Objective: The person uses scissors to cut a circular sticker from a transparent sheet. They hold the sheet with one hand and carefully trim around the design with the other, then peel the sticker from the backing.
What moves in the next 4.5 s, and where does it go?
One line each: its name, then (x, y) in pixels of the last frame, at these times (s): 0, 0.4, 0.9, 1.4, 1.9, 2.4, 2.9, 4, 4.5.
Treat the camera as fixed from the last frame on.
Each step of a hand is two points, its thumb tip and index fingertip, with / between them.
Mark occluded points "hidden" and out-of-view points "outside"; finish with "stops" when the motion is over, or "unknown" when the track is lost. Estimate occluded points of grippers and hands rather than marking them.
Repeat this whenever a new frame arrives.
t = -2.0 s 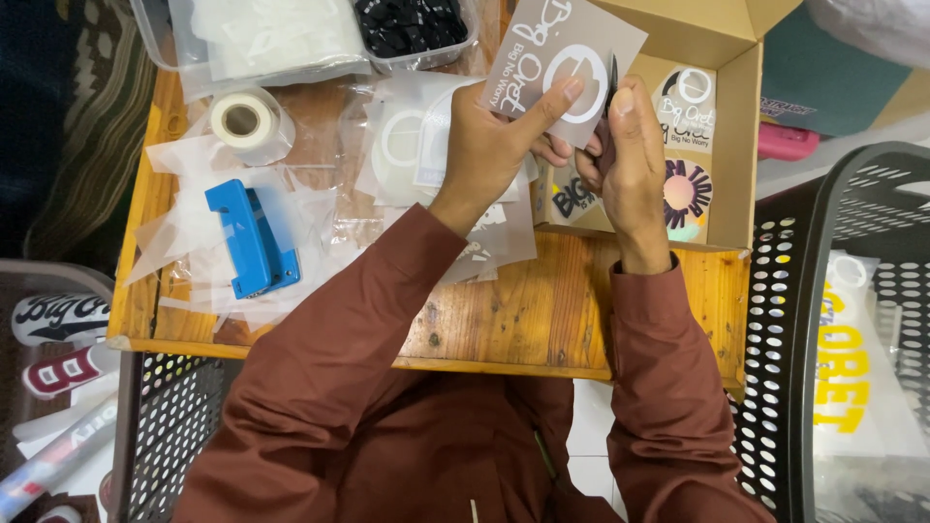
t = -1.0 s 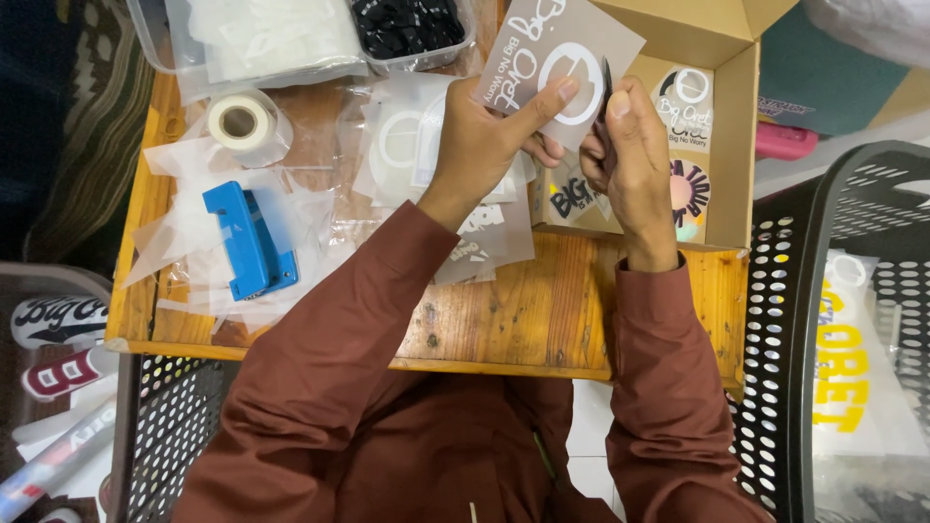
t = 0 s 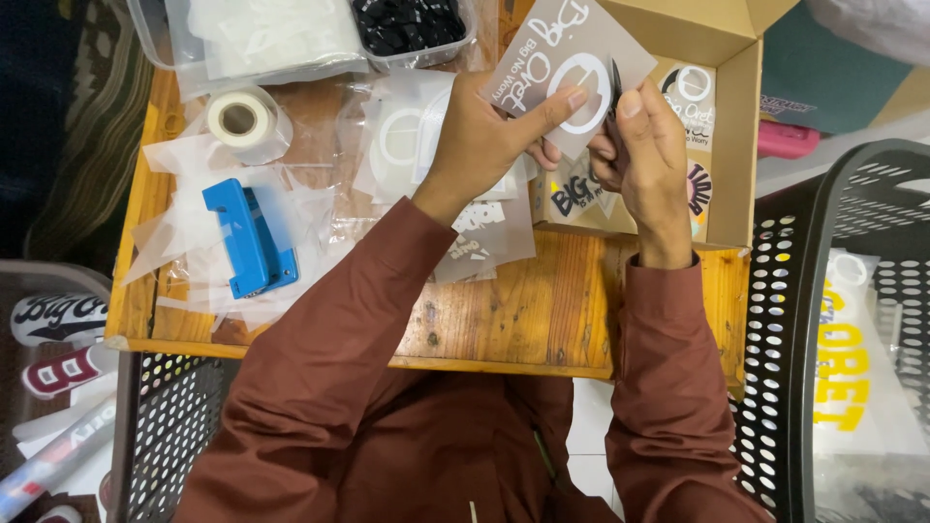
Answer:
translucent sticker sheet with white logo: (568, 74) (569, 75) (570, 78) (562, 75) (544, 55) (564, 83) (568, 88) (563, 89) (562, 93)
left hand: (585, 100)/(571, 101) (585, 100)/(572, 105) (585, 102)/(568, 114) (581, 90)/(566, 98) (561, 65)/(550, 61) (583, 97)/(568, 112) (590, 109)/(570, 123) (584, 100)/(566, 124) (585, 107)/(550, 133)
right hand: (625, 96)/(588, 74) (626, 98)/(590, 82) (627, 98)/(592, 86) (621, 100)/(588, 96) (632, 98)/(614, 100) (620, 98)/(618, 143) (625, 97)/(620, 139) (622, 104)/(619, 144) (620, 108)/(619, 151)

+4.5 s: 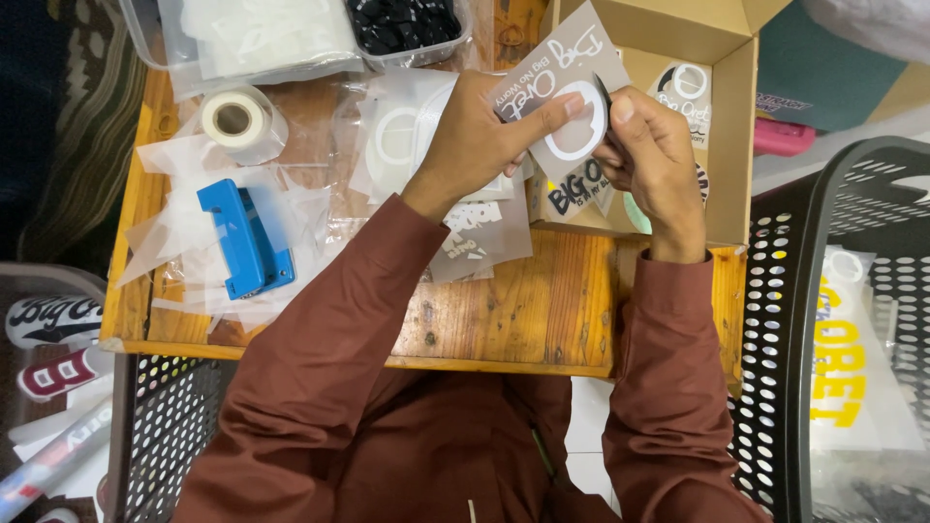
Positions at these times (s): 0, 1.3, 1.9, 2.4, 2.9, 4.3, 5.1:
translucent sticker sheet with white logo: (558, 92) (559, 114) (560, 113) (561, 107) (563, 104) (575, 104) (593, 119)
left hand: (580, 105)/(546, 132) (580, 125)/(537, 148) (582, 127)/(531, 156) (587, 123)/(533, 148) (583, 119)/(564, 132) (597, 122)/(587, 83) (587, 122)/(560, 106)
right hand: (616, 106)/(616, 149) (616, 121)/(615, 159) (616, 119)/(614, 160) (616, 115)/(608, 154) (614, 111)/(612, 152) (629, 100)/(617, 136) (603, 106)/(598, 127)

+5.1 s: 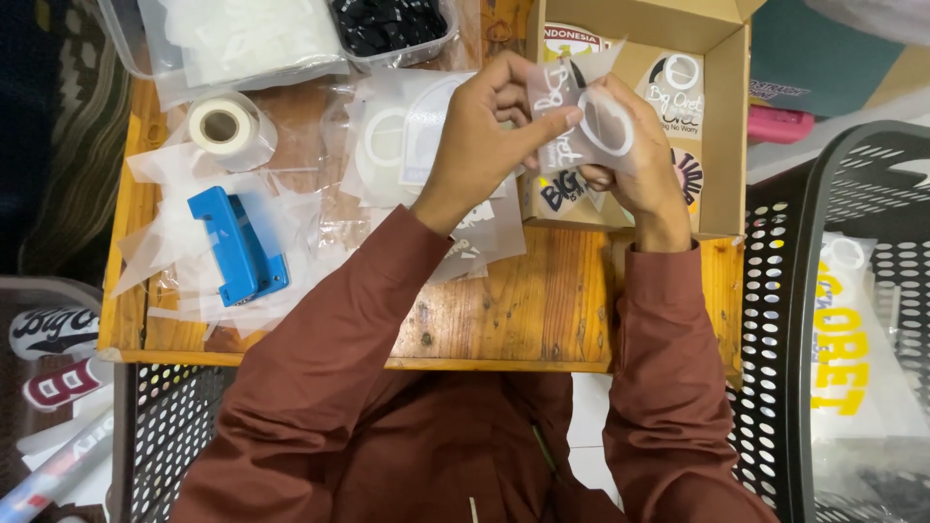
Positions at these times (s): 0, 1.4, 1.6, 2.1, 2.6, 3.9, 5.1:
translucent sticker sheet with white logo: (580, 113) (577, 118) (575, 119) (557, 134) (557, 142) (551, 124) (575, 115)
small black-bladed snip scissors: (589, 105) (592, 102) (590, 102) (599, 124) (598, 131) (606, 135) (618, 98)
left hand: (574, 117)/(546, 101) (550, 79)/(551, 72) (552, 78)/(545, 66) (554, 77)/(559, 58) (554, 79)/(574, 70) (547, 69)/(565, 53) (543, 87)/(558, 87)
right hand: (591, 100)/(586, 122) (605, 100)/(585, 110) (605, 91)/(591, 128) (595, 110)/(599, 152) (594, 115)/(600, 153) (611, 114)/(589, 140) (624, 81)/(595, 121)

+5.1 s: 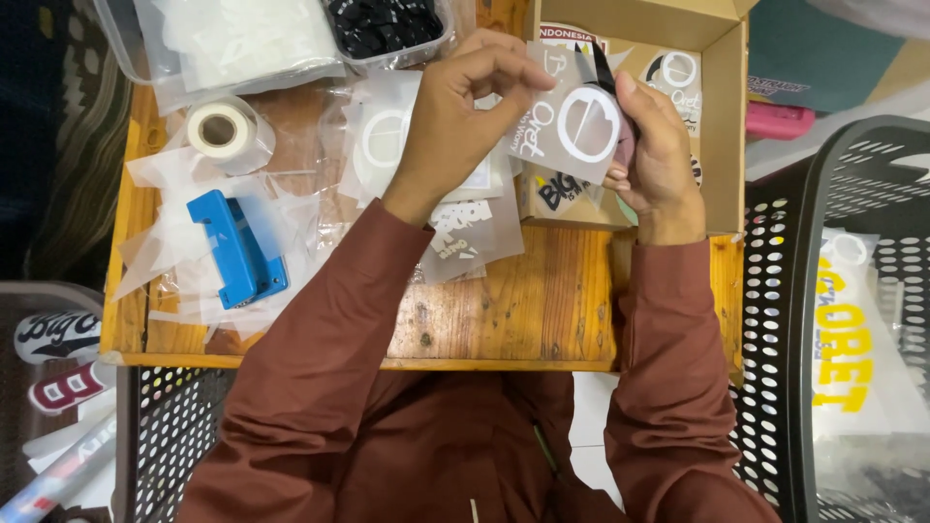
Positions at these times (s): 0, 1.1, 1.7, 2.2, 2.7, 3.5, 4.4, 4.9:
translucent sticker sheet with white logo: (568, 113) (580, 77) (585, 85) (590, 97) (597, 99) (602, 101) (607, 102) (598, 121)
small black-bladed snip scissors: (612, 96) (591, 107) (584, 91) (583, 90) (582, 90) (583, 93) (584, 94) (579, 119)
left hand: (536, 87)/(550, 86) (545, 76)/(535, 33) (558, 89)/(551, 54) (554, 89)/(553, 65) (557, 97)/(553, 75) (560, 103)/(555, 81) (568, 110)/(554, 102) (557, 126)/(567, 54)
right hand: (617, 79)/(589, 120) (601, 88)/(561, 114) (592, 89)/(581, 66) (590, 89)/(579, 102) (592, 89)/(590, 109) (590, 101)/(589, 96) (582, 104)/(585, 79) (585, 119)/(584, 95)

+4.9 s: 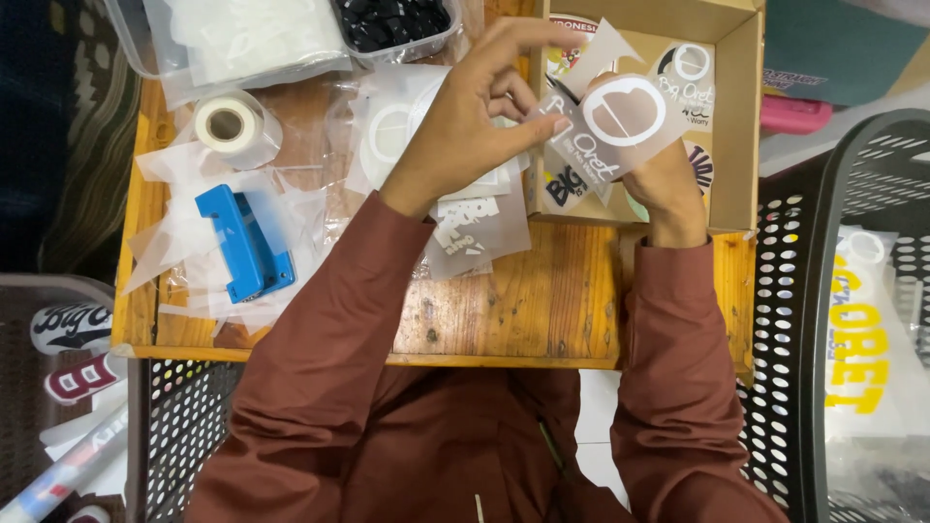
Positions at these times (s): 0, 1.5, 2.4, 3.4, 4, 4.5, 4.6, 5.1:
translucent sticker sheet with white logo: (610, 115) (600, 87) (588, 73) (588, 76) (587, 77) (551, 72) (549, 95) (538, 89)
small black-bladed snip scissors: (590, 113) (662, 56) (656, 58) (654, 59) (653, 67) (650, 66) (652, 65) (616, 81)
left hand: (567, 121)/(579, 46) (562, 118)/(578, 51) (208, 238)/(203, 216) (188, 269)/(205, 235) (549, 159)/(454, 52) (544, 86)/(546, 85) (542, 111)/(548, 102) (552, 105)/(552, 98)
right hand: (597, 112)/(595, 88) (668, 55)/(656, 88) (613, 74)/(634, 95) (615, 77)/(636, 93) (617, 87)/(624, 114) (618, 71)/(614, 79) (620, 68)/(616, 82) (577, 90)/(585, 103)

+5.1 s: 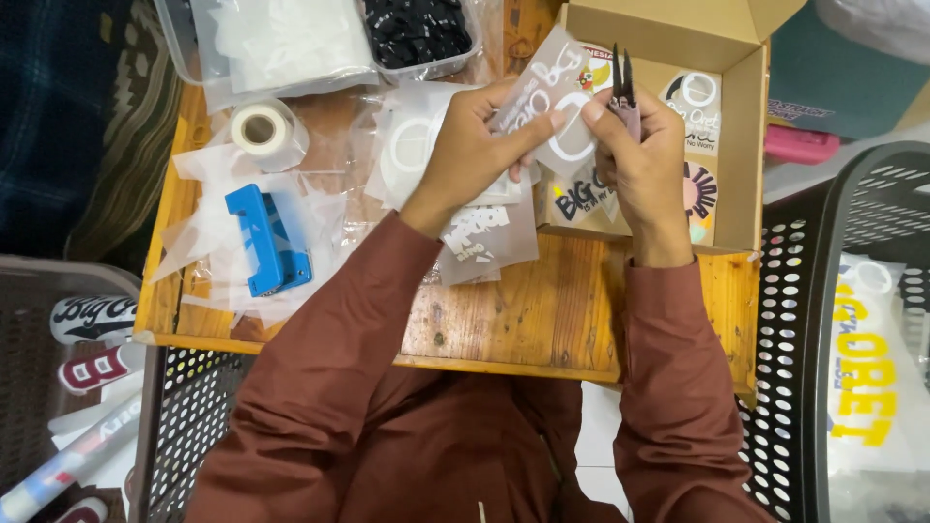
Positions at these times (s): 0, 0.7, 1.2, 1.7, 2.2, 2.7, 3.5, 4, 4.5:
translucent sticker sheet with white logo: (551, 105) (517, 77) (524, 84) stops
small black-bladed snip scissors: (623, 100) (584, 117) (584, 121) (586, 119) (586, 121) (587, 119) (582, 122) stops
left hand: (563, 120)/(563, 114) (537, 86)/(539, 93) (546, 93)/(539, 112) (547, 95)/(540, 115) (548, 96)/(541, 118) (544, 93)/(544, 109) stops
right hand: (587, 107)/(594, 120) (600, 102)/(562, 90) (595, 104)/(554, 102) (597, 103)/(558, 107) (596, 104)/(558, 91) (600, 105)/(562, 98) (592, 106)/(569, 138) (590, 106)/(581, 156) (591, 106)/(584, 154)

